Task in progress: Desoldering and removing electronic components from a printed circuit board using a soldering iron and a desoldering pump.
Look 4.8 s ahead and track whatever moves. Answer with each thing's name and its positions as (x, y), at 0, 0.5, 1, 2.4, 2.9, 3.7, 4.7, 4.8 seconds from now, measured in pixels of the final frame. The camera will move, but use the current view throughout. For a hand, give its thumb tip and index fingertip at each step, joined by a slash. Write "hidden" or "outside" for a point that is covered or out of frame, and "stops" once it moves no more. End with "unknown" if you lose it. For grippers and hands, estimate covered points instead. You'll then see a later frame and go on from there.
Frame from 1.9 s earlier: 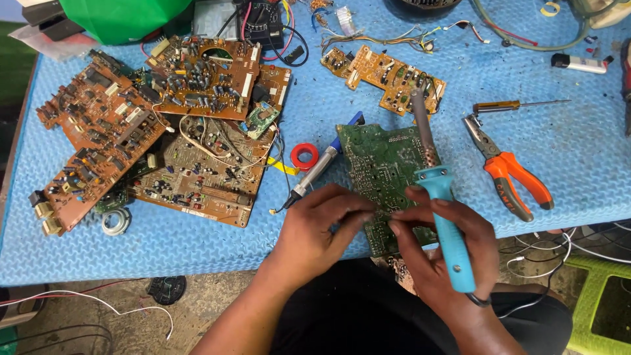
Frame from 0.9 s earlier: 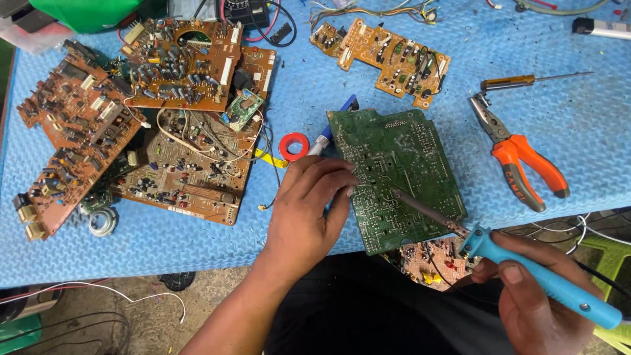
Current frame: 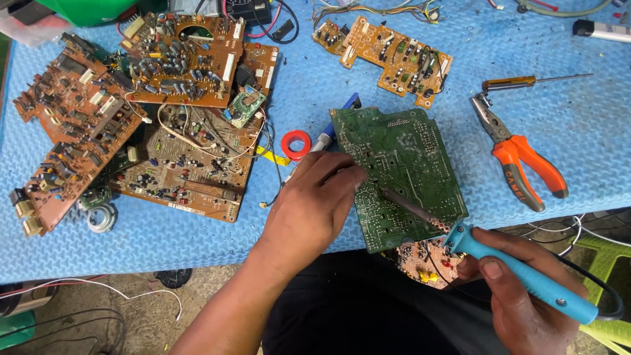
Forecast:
thin piece of solder wire: (369, 178) (369, 179) (371, 179) (357, 168) (366, 177) (366, 177) (357, 165) (357, 166)
left hand: (355, 182)/(363, 175) (355, 182)/(364, 174) (357, 183)/(365, 177) (347, 177)/(346, 165) (358, 177)/(359, 175) (358, 174)/(358, 176) (348, 168)/(353, 159) (345, 171)/(351, 160)

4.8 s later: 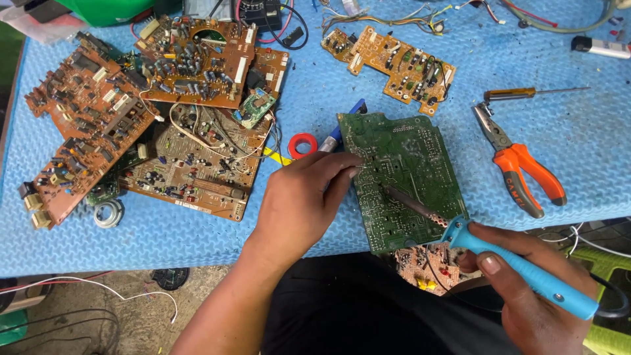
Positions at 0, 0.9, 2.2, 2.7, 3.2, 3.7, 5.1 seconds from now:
blue-handled soldering iron: (473, 242) (481, 235) (484, 228) (477, 226) (472, 224) (469, 227) (465, 230)
left hand: (351, 173)/(358, 162) (340, 174)/(345, 171) (348, 166)/(355, 160) (358, 169)/(357, 167) (363, 169)/(361, 165) (362, 170)/(362, 168) (360, 165)/(359, 159)
right hand: (484, 256)/(480, 227) (500, 252)/(491, 223) (506, 239)/(492, 215) (499, 240)/(484, 211) (492, 236)/(479, 209) (483, 239)/(478, 209) (477, 241)/(470, 212)

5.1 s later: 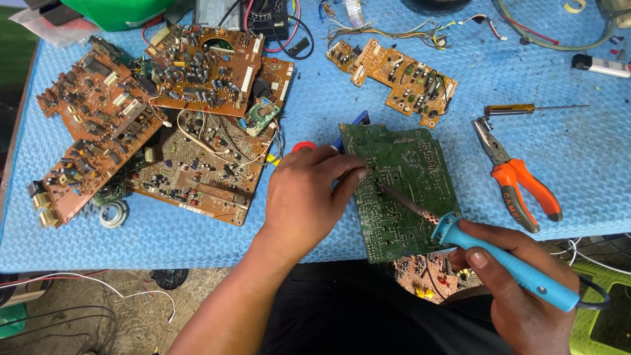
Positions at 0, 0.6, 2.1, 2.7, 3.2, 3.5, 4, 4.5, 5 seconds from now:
blue-handled soldering iron: (463, 239) (476, 237) (467, 239) (466, 240) (465, 241) (465, 241) (466, 242) (499, 238) (490, 235)
thin piece of solder wire: (368, 171) (365, 162) (366, 169) (367, 171) (368, 171) (363, 163) (350, 166) (350, 165) (356, 165)
left hand: (362, 172)/(361, 166) (357, 169)/(342, 161) (358, 172)/(359, 168) (359, 173)/(360, 169) (360, 172)/(361, 170) (355, 168)/(357, 160) (340, 172)/(339, 166) (339, 172)/(336, 169) (346, 172)/(346, 166)
right hand: (474, 250)/(469, 221) (493, 248)/(484, 221) (482, 252)/(474, 224) (483, 253)/(475, 225) (481, 253)/(473, 226) (481, 254)/(473, 225) (483, 256)/(475, 227) (520, 253)/(511, 225) (510, 247)/(498, 220)

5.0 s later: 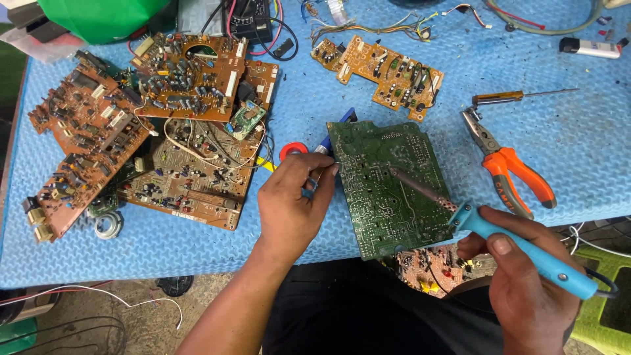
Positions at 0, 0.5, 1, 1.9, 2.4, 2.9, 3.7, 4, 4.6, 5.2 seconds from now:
blue-handled soldering iron: (480, 226) (455, 213) (447, 212) (447, 213) (445, 213) (444, 215) (444, 215) (444, 215) (463, 211) (453, 212)
left hand: (332, 171)/(331, 165) (339, 166)/(337, 160) stops
right hand: (499, 237)/(487, 211) (471, 223)/(462, 199) (465, 223)/(456, 199) (462, 225)/(456, 198) (458, 223)/(452, 199) (457, 226)/(451, 201) (455, 227)/(450, 201) (455, 226)/(450, 201) (474, 222)/(471, 196) (470, 222)/(464, 198)

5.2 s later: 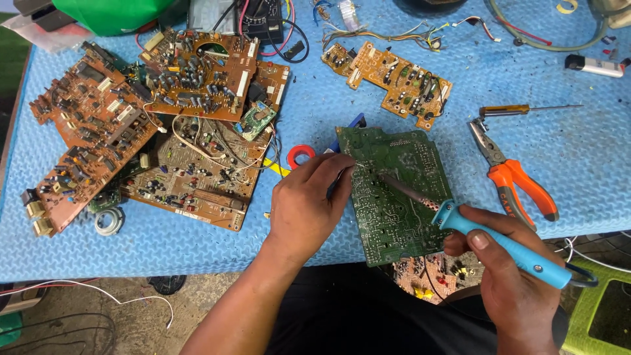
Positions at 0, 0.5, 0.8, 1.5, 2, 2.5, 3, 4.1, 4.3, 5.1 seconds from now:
thin piece of solder wire: (359, 165) (365, 164) (365, 166) (365, 167) (366, 166) (367, 165) (370, 165) (368, 170) (369, 169) (323, 202)
left hand: (349, 170)/(351, 162) (355, 168)/(358, 159) (356, 167)/(359, 163) (355, 165)/(360, 165) (355, 166)/(360, 164) (354, 164)/(359, 165) (356, 166)/(360, 166) (358, 166)/(360, 169) (356, 165)/(360, 167) (316, 195)/(321, 190)

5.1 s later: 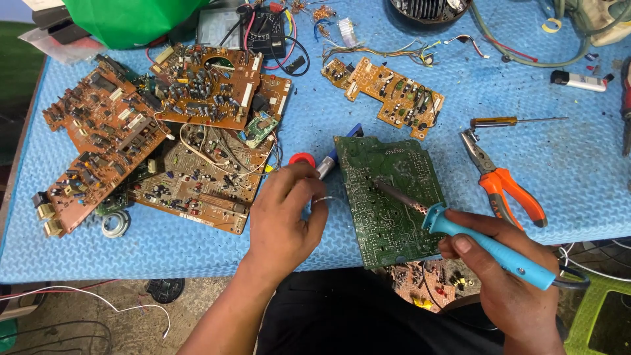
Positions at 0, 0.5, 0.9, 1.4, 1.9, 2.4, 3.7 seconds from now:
blue-handled soldering iron: (450, 227) (570, 213) (553, 222) (548, 231) (616, 236) (619, 235) (533, 312)
blue and silver desoldering pump: (322, 170) (322, 170) (322, 170) (322, 170) (322, 170) (322, 171) (279, 145)
thin piece of solder wire: (323, 199) (349, 193) stops
left hand: (317, 197)/(321, 192) (333, 238)/(341, 212) (363, 236)/(365, 237) (368, 235)/(377, 229) (339, 235)/(356, 227) (326, 173)/(311, 167) (279, 151)/(290, 125)
right hand: (461, 241)/(457, 215) (576, 236)/(584, 212) (516, 255)/(556, 227) (516, 265)/(553, 236) (574, 257)/(610, 240) (587, 262)/(612, 236) (580, 345)/(545, 302)

